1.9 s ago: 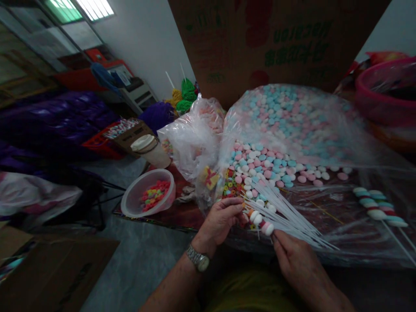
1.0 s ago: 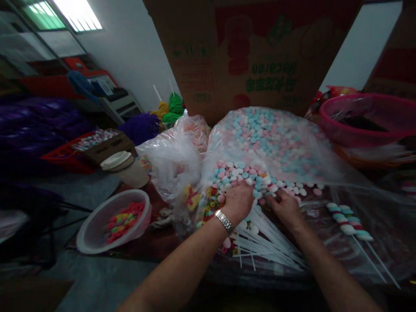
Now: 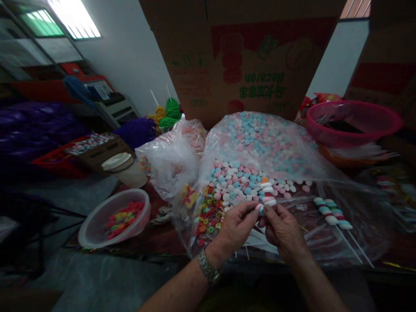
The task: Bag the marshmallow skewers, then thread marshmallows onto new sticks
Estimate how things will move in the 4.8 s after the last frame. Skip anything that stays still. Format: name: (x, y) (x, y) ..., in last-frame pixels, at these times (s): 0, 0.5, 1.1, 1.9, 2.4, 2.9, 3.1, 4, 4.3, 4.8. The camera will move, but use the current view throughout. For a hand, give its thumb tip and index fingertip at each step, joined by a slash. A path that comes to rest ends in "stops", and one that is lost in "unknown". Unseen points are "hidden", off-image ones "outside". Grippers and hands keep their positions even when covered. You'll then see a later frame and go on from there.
marshmallow skewer: (267, 194) (265, 194) (263, 199) (256, 223) (249, 224) (244, 224) (255, 217) (346, 207) stops
blue and pink marshmallow pair: (260, 209) (259, 213) (250, 208) (244, 207) (239, 211) (243, 212) (248, 206) hidden hidden hidden
left hand: (264, 213)/(266, 209) (262, 213)/(264, 211) (256, 211)/(253, 208) (243, 214)/(248, 207) (242, 199)/(243, 201) (246, 204)/(244, 209) (243, 194)/(243, 197) (227, 205)/(229, 204) (234, 206)/(236, 208) (253, 195)/(252, 192)
right hand: (265, 205)/(263, 213) (262, 213)/(260, 213) (266, 215)/(262, 223) (268, 240)/(263, 246) (259, 240)/(256, 249) (251, 237)/(245, 241) (274, 228)/(270, 232) (271, 197)/(273, 194) (260, 213)/(260, 219) (293, 189)/(291, 190)

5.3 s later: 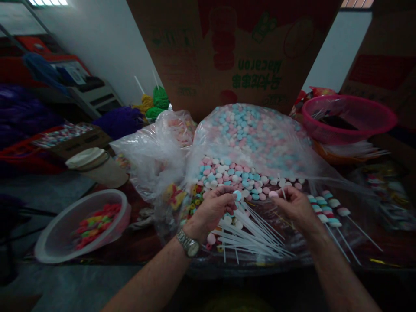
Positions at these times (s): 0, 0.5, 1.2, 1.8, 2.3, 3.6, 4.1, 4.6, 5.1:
marshmallow skewer: (285, 196) (272, 206) (252, 221) (244, 224) (241, 227) (223, 253) (232, 240) (223, 248) (249, 186)
blue marshmallow: (238, 196) (240, 215) (232, 218) (239, 222) (237, 228) hidden hidden hidden hidden
pink marshmallow: (273, 195) (251, 220) (233, 215) (243, 223) (241, 227) hidden hidden hidden hidden
left hand: (238, 196)/(237, 193) (239, 218)/(238, 210) (240, 217)/(236, 210) (239, 227)/(243, 218) (235, 241)/(237, 222) (202, 240)/(207, 238) (202, 232)/(205, 233) (209, 239)/(210, 238) (215, 197)/(218, 196)
right hand: (271, 194)/(274, 199) (250, 216)/(249, 219) (264, 238)/(249, 221) (258, 244)/(250, 230) (250, 237)/(244, 233) (231, 261)/(228, 270) (235, 248)/(231, 252) (232, 260)/(224, 263) (249, 194)/(250, 195)

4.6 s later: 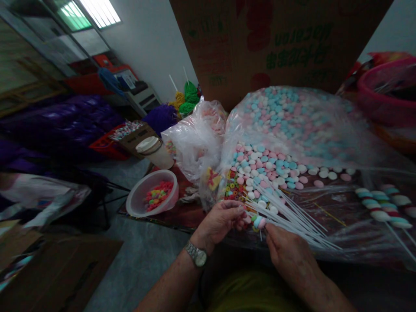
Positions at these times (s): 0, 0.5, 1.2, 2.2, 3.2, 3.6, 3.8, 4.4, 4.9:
marshmallow skewer: (260, 223) (284, 170) (286, 180) (286, 194) (278, 212) (272, 209) (268, 208) (283, 216) (262, 225)
white marshmallow pair: hidden hidden (280, 191) (267, 194) (266, 194) (266, 199) (263, 199) hidden hidden
left hand: (248, 212)/(248, 213) (249, 179)/(252, 178) (242, 181)/(245, 177) (273, 196)/(269, 191) (264, 203)/(267, 193) (264, 193)/(264, 183) (262, 183)/(266, 187) (250, 204)/(247, 196) (232, 209)/(234, 204)
right hand: (268, 235)/(260, 237) (284, 179)/(284, 180) (282, 190)/(281, 192) (289, 206)/(283, 212) (294, 232)/(285, 230) (281, 220)/(275, 225) (276, 223)/(270, 231) (287, 227)/(285, 236) (274, 241)/(266, 243)

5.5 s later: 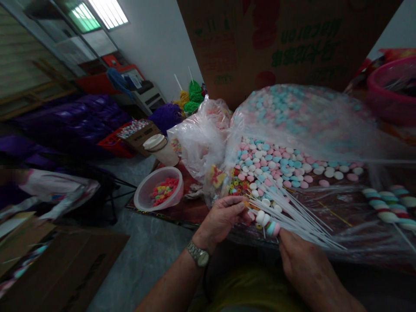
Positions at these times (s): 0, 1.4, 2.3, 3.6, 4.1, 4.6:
marshmallow skewer: (268, 224) (318, 166) (331, 167) (300, 205) (295, 205) (289, 203)
orange candy ring: (248, 208) (302, 160) (308, 158) (280, 196) (274, 198) hidden
blue and white marshmallow pair: hidden hidden (287, 180) (278, 188) (269, 190) hidden
left hand: (247, 205)/(250, 203) (289, 182)/(290, 184) (295, 185)/(294, 181) (277, 197)/(281, 188) (272, 180)/(274, 184) (272, 181)/(268, 184)
right hand: (283, 242)/(273, 241) (304, 180)/(303, 182) (304, 191)/(298, 195) (298, 223)/(286, 223) (294, 224)/(284, 228) (283, 217)/(275, 218)

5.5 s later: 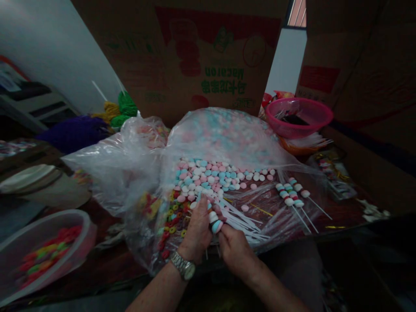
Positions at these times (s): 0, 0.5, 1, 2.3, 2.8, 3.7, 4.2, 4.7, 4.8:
marshmallow skewer: (214, 221) (221, 223) (293, 190) (295, 196) stops
white skewer stick: hidden hidden hidden hidden hidden (247, 202) (229, 263) (215, 214) (218, 218)
blue and pink marshmallow pair: hidden hidden hidden (217, 208) (213, 217) (218, 220) (208, 209) (205, 208) (204, 209)
left hand: (204, 193)/(213, 200) (212, 197)/(221, 202) (175, 203)/(177, 202) (215, 204)/(221, 210) (215, 217)/(215, 215) (221, 223)/(222, 216) (211, 211)/(210, 207) (209, 213)/(207, 204) (210, 214)/(207, 205)
right hand: (222, 230)/(215, 237) (224, 234)/(225, 252) (266, 205)/(267, 209) (227, 223)/(214, 208) (231, 223)/(220, 217) (250, 193)/(248, 192) (227, 269)/(209, 265) (229, 249)/(212, 229) (230, 244)/(218, 218)

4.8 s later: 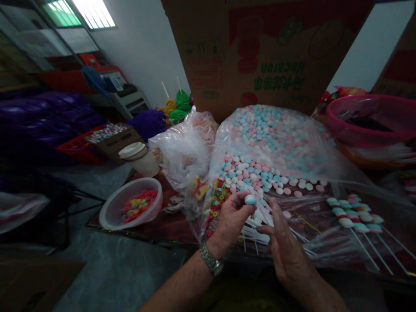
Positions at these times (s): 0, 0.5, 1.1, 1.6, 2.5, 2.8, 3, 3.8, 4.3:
white skewer stick: (265, 212) (263, 213) (261, 213) (266, 221) (245, 233) (251, 228) (247, 228) (288, 208) (290, 204)
blue and pink marshmallow pair: (250, 200) (252, 203) (257, 210) (263, 221) hidden hidden hidden hidden hidden
left hand: (256, 207)/(253, 198) (255, 207)/(255, 201) (256, 215)/(260, 208) (261, 232)/(263, 215) (234, 228)/(238, 227) (223, 212)/(226, 212) (222, 211)/(224, 212) (239, 198)/(241, 195) (231, 196)/(231, 189)
right hand: (274, 241)/(269, 213) (272, 229)/(263, 218) (272, 229)/(264, 226) (272, 231)/(269, 234) (254, 241)/(249, 246) (257, 237)/(253, 243) (255, 238)/(250, 244) (281, 214)/(279, 217) (278, 210)/(277, 210)

